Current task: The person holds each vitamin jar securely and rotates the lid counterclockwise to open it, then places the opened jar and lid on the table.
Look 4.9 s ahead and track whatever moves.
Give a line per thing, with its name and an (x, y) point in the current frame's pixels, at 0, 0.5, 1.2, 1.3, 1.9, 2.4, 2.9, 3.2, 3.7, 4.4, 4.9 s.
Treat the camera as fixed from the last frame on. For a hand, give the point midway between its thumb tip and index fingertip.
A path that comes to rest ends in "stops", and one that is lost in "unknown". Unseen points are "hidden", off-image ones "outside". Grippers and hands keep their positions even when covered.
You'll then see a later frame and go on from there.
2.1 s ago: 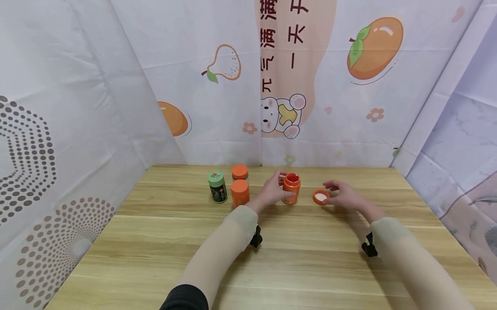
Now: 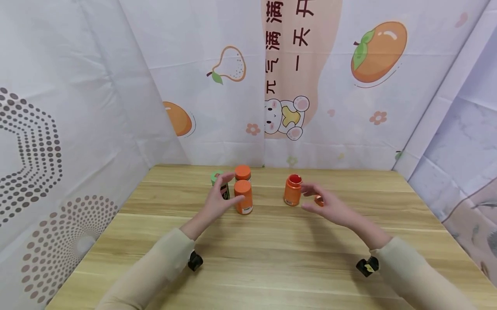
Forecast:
orange jar lid: (242, 186) (243, 186) (242, 186) (243, 186) (244, 189) (251, 189) (255, 198) (257, 200) (260, 202) stops
left hand: (236, 185) (237, 192) (243, 194) (243, 194) (244, 198) (247, 199) (249, 206) (250, 209) (251, 211) stops
right hand: (300, 197) (295, 202) (290, 202) (288, 202) (278, 195) (273, 192) (263, 194) (259, 197) (259, 199) (257, 206) (258, 209)

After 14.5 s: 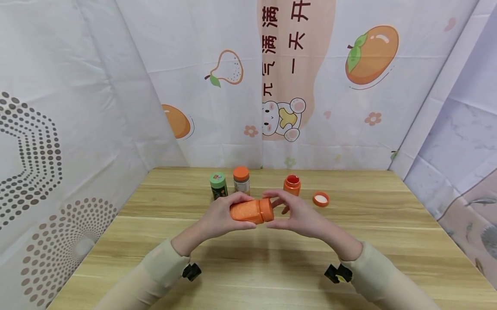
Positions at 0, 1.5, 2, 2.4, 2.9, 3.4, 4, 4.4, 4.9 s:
orange vitamin jar: (247, 212) (249, 214) (249, 214) (248, 213) (249, 212) (252, 208) (260, 202) (264, 199) (270, 198)
orange jar lid: (266, 209) (268, 211) (269, 210) (271, 210) (277, 208) (287, 205) (297, 200) (303, 200) (308, 198)
left hand: (254, 216) (255, 219) (254, 218) (253, 218) (253, 216) (255, 212) (264, 205) (271, 201) (277, 198)
right hand: (262, 211) (264, 213) (264, 213) (266, 213) (273, 210) (282, 207) (294, 203) (299, 202) (305, 201)

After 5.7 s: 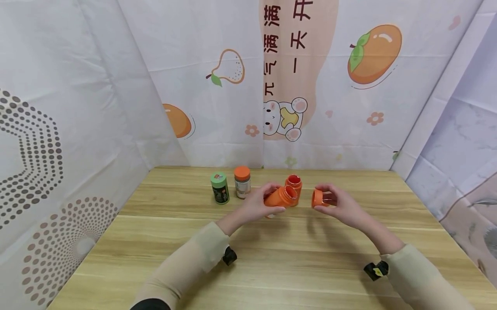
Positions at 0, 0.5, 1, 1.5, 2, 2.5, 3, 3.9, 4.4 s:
orange vitamin jar: (280, 199) (283, 202) (286, 204) (287, 203) (288, 204) (289, 204) (290, 205) stops
orange jar lid: (318, 199) (323, 202) (325, 203) (327, 206) (327, 211) (327, 215) stops
right hand: (316, 201) (319, 204) (323, 204) (326, 207) (325, 213) (325, 217) (326, 221) stops

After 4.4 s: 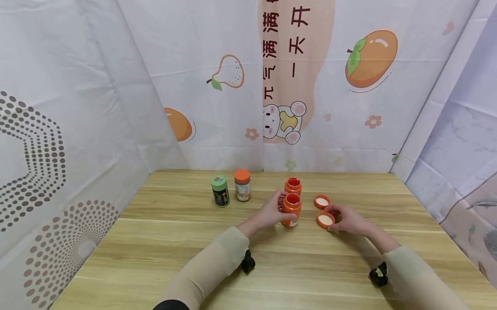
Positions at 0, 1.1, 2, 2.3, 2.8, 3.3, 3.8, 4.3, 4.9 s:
left hand: (293, 207) (273, 207) (248, 177) (243, 171) (246, 173) (246, 177) (246, 180) (248, 183) (252, 181)
right hand: (325, 224) (329, 218) (316, 203) (311, 197) (306, 191) (301, 187) (296, 184) (293, 183) (289, 181)

